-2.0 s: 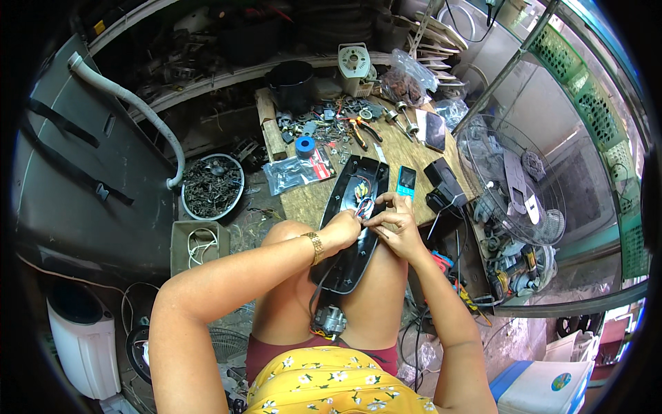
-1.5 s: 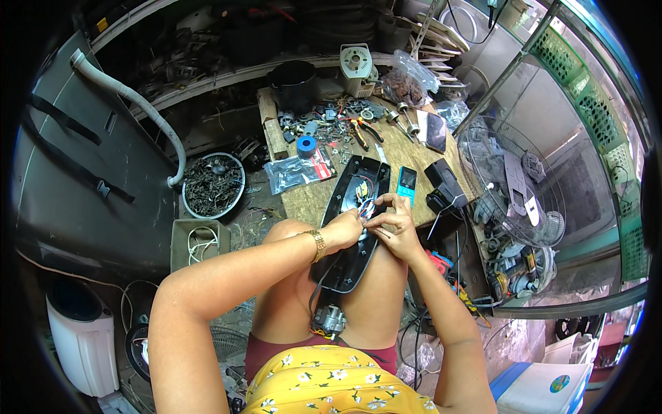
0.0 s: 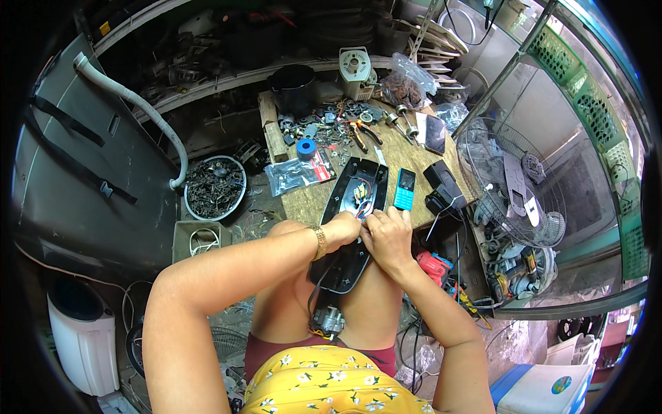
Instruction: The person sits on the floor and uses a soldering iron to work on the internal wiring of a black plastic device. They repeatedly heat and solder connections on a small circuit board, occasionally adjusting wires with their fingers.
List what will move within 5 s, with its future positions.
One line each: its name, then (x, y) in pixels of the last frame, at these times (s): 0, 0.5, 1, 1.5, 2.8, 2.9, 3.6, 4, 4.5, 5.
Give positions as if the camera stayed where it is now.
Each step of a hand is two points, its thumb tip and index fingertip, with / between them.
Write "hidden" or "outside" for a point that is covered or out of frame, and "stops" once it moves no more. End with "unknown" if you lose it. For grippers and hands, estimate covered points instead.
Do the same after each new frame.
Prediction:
left hand: (362, 222)/(355, 225) (356, 218)/(348, 216) (357, 218)/(349, 216) (358, 218)/(350, 216) (359, 218)/(351, 218) (359, 217)/(352, 218) (361, 217)/(353, 214) (362, 217)/(357, 206) (361, 215)/(355, 208) (365, 213)/(370, 222)
right hand: (365, 227)/(371, 226) (360, 213)/(361, 203) (360, 210)/(358, 204) (358, 210)/(358, 205) (371, 221)/(371, 216) (371, 221)/(372, 216) (371, 215)/(373, 212) (370, 215)/(373, 211) (372, 221)/(377, 218) (371, 215)/(370, 215)

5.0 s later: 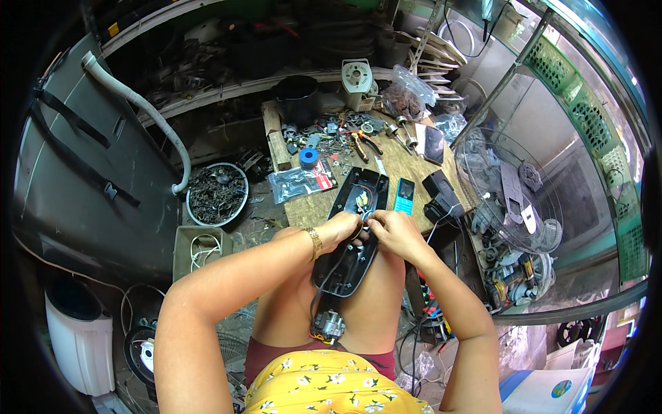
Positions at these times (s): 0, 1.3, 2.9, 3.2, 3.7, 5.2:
left hand: (365, 220)/(370, 229) (381, 224)/(371, 218) (261, 265)/(250, 264) (263, 265)/(245, 261) (230, 207)/(232, 206) (358, 217)/(357, 214)
right hand: (371, 223)/(370, 223) (382, 232)/(380, 231) (379, 192)/(383, 187) (380, 194)/(384, 194) (352, 203)/(350, 192) (392, 225)/(391, 219)

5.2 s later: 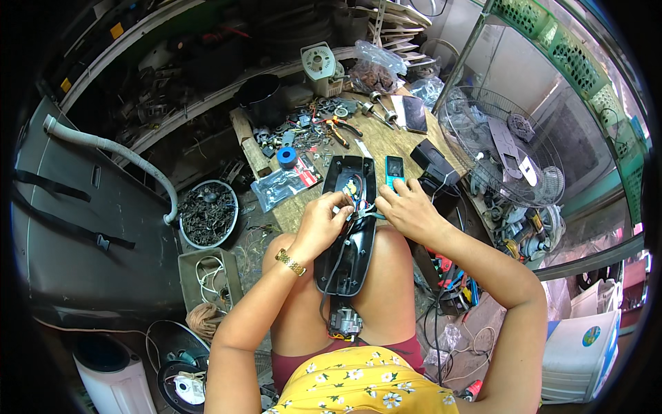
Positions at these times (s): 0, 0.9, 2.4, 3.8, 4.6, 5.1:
left hand: (350, 209)/(349, 206) (260, 167)/(256, 167) (354, 234)/(356, 210) (329, 195)/(324, 176) (314, 233)/(314, 217) (349, 234)/(345, 214)
right hand: (388, 210)/(386, 203) (395, 200)/(403, 186) (357, 180)/(359, 174) (358, 182)/(354, 169) (366, 176)/(366, 156) (364, 202)/(372, 189)

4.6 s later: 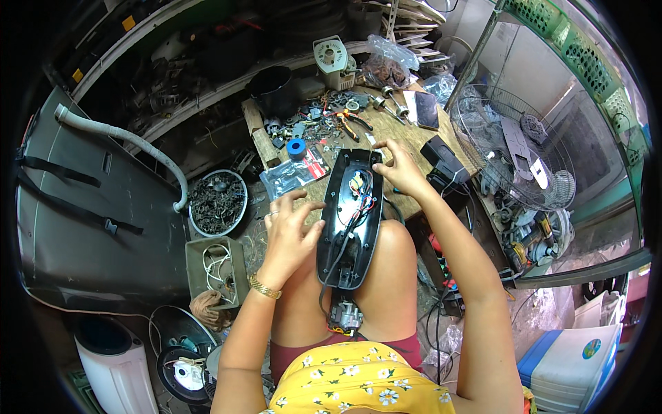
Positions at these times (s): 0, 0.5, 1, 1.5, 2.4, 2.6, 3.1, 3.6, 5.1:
black plastic fan housing with wiring: (351, 218) (352, 219) (350, 219) (348, 221) (354, 221) (359, 222) (389, 216) (385, 235) (354, 222)
small metal fan motor: (346, 316) (346, 316) (346, 316) (346, 316) (350, 317) (349, 317) (343, 294) (302, 281) (241, 223)
left hand: (319, 225)/(319, 209) (353, 228)/(351, 208) (309, 291)/(303, 274) (333, 324)/(319, 307) (324, 315)/(329, 295) (324, 319)/(329, 296) (323, 306)/(324, 287) (287, 274)/(286, 266) (281, 224)/(265, 203)
right hand: (374, 170)/(375, 150) (371, 197)/(379, 184) (381, 265)/(324, 225) (374, 268)/(316, 263) (374, 264)/(321, 263) (376, 271)/(324, 264) (380, 282)/(327, 262) (343, 265)/(322, 222) (297, 234)/(308, 196)

